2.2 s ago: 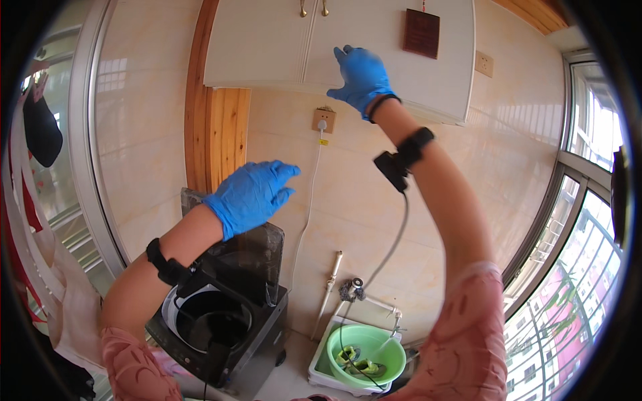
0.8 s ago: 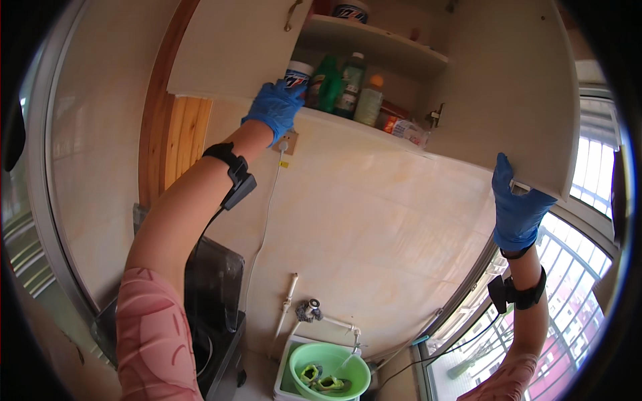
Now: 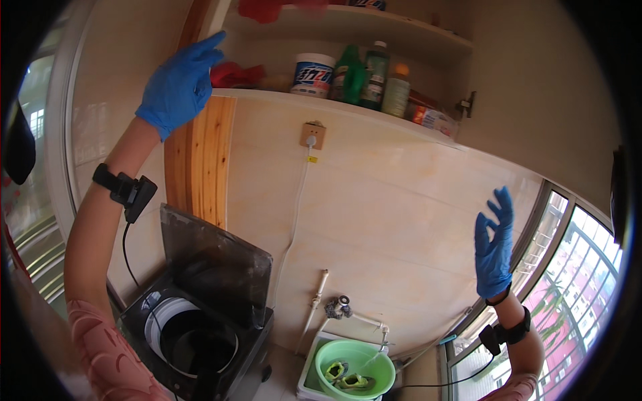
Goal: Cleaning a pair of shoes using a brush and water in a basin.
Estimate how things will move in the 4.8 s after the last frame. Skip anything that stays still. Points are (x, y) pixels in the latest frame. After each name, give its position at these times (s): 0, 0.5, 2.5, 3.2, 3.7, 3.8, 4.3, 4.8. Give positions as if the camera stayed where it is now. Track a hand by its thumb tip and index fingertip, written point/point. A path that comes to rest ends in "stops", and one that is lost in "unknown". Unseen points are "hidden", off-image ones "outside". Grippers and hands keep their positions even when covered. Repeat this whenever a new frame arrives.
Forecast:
plain white cabinet door: (209, 30) (172, 39) (171, 55) (174, 39) (188, 35) (198, 31) (236, 35) (251, 46)
wooden shoe brush with green and white bristles: hidden hidden hidden (186, 117) (295, 236) (311, 245) (439, 251) (493, 215)
left hand: (205, 71)/(218, 57) (154, 50)/(142, 36) (153, 54)/(131, 48) (156, 51)/(139, 43) (182, 50)/(166, 44) (195, 51)/(179, 45) (256, 73)/(247, 64) (301, 113)/(281, 92)
right hand: (484, 220)/(501, 190) (333, 192)/(333, 169) (205, 84)/(222, 64) (203, 115)/(200, 91) (289, 215)/(280, 202) (306, 218)/(297, 208) (443, 219)/(439, 197) (499, 188)/(518, 154)

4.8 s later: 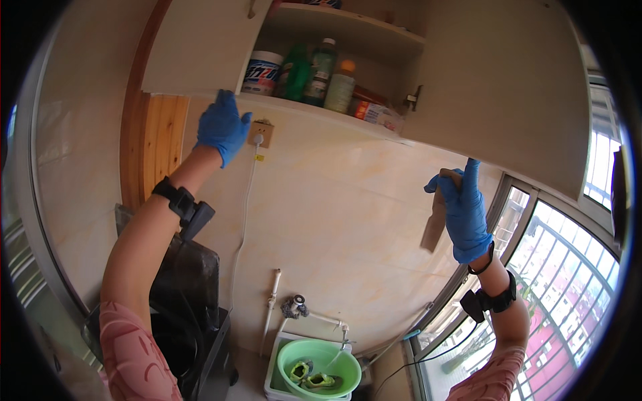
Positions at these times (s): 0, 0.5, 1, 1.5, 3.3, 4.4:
white cabinet door with a brown hanging plaque: (497, 90) (393, 55) hidden hidden hidden hidden
plain white cabinet door: (203, 45) (182, 73) hidden hidden hidden hidden
wooden shoe brush with green and white bristles: (439, 211) (390, 209) (362, 279) (342, 198) (201, 368) (203, 385)
left hand: (245, 111)/(227, 91) (290, 170)/(283, 126) (218, 268)/(216, 245) (201, 333)/(201, 320) (206, 382)/(204, 376) (209, 396)/(196, 388)
right hand: (446, 183)/(467, 148) (398, 171)/(409, 116) (366, 255)/(365, 235) (338, 144)/(356, 97) (318, 370)/(314, 369) (358, 364)/(355, 366)

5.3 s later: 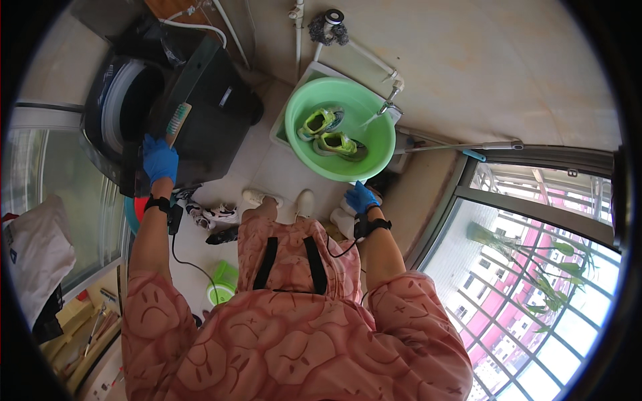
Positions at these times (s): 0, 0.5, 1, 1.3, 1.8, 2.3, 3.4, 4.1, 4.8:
wooden shoe brush with green and white bristles: (176, 126) (179, 126) (183, 128) (188, 132) (226, 223) (236, 212) (232, 215) (319, 182) (357, 148)
white sneaker with navy trim: (223, 213) (223, 213) (223, 213) (223, 213) (223, 213) (223, 213) (232, 230) (330, 168) (362, 129)
white sneaker with navy trim: (200, 216) (200, 216) (200, 216) (200, 216) (200, 216) (200, 216) (208, 247) (190, 238) (256, 155)
left hand: (167, 146)/(159, 140) (171, 141)/(162, 138) (177, 145)/(166, 140) (184, 150)/(175, 146) (227, 248)/(223, 244) (215, 238)/(217, 241) (205, 251)/(200, 248) (186, 255)/(176, 250) (252, 170)/(243, 167)
right hand: (358, 180)/(350, 184) (328, 173)/(320, 185) (291, 188)/(286, 198) (246, 197)/(248, 200) (223, 232)/(225, 236) (237, 210)/(241, 207) (233, 227)/(236, 226) (323, 191)/(324, 181) (367, 154)/(367, 149)

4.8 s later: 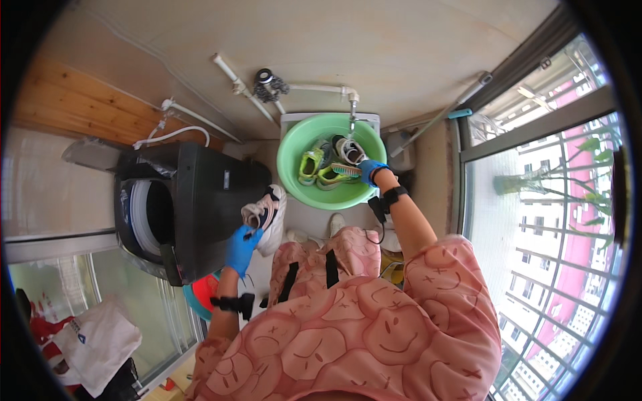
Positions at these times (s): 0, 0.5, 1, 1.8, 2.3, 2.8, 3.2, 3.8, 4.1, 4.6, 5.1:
wooden shoe brush with green and white bristles: (352, 171) (418, 200) (402, 190) (428, 178) (411, 203) (401, 210) (402, 195) (396, 195) stops
white sneaker with navy trim: (267, 218) (330, 156) stops
left hand: (262, 233)/(256, 233) (331, 164)/(328, 165) (246, 239)/(243, 238) (260, 282)/(263, 285) (188, 228)/(175, 221) (180, 205)/(181, 211) (182, 206)/(183, 206) stops
right hand: (363, 173)/(362, 167) (414, 210)/(413, 205) (395, 199)/(394, 203) (420, 188)/(427, 187) (409, 211)/(414, 208) (398, 220)/(402, 218) (395, 207)/(400, 210) (391, 205)/(393, 207) stops

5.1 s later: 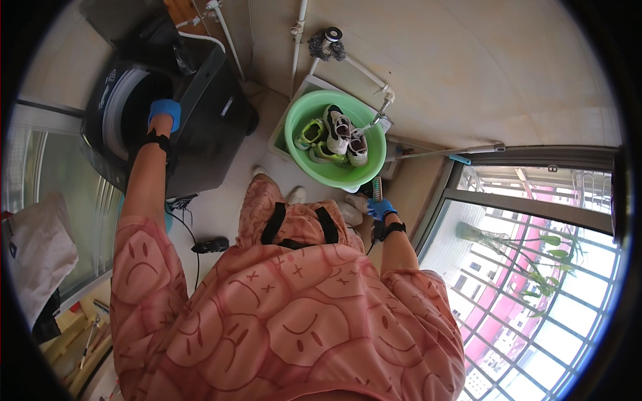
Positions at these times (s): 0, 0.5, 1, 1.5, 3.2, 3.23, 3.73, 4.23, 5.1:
wooden shoe brush with green and white bristles: (377, 194) (377, 195) (376, 195) (383, 173) (143, 179) (145, 179) (139, 173) (135, 185) (135, 185)
left hand: (171, 112)/(170, 114) (171, 112)/(169, 114) (172, 110)/(170, 113) (172, 114)/(169, 117) (142, 198)/(133, 186) (143, 198)/(133, 186) (139, 196)/(128, 183) (228, 291)/(230, 293) (313, 332)/(313, 330)
right hand: (368, 199)/(367, 200) (369, 202)/(368, 203) (369, 201)/(368, 204) (372, 168)/(369, 169) (336, 102)/(331, 105) (339, 103)/(334, 105) (400, 126)/(398, 126) (378, 112)/(388, 106) (186, 250)/(188, 247)

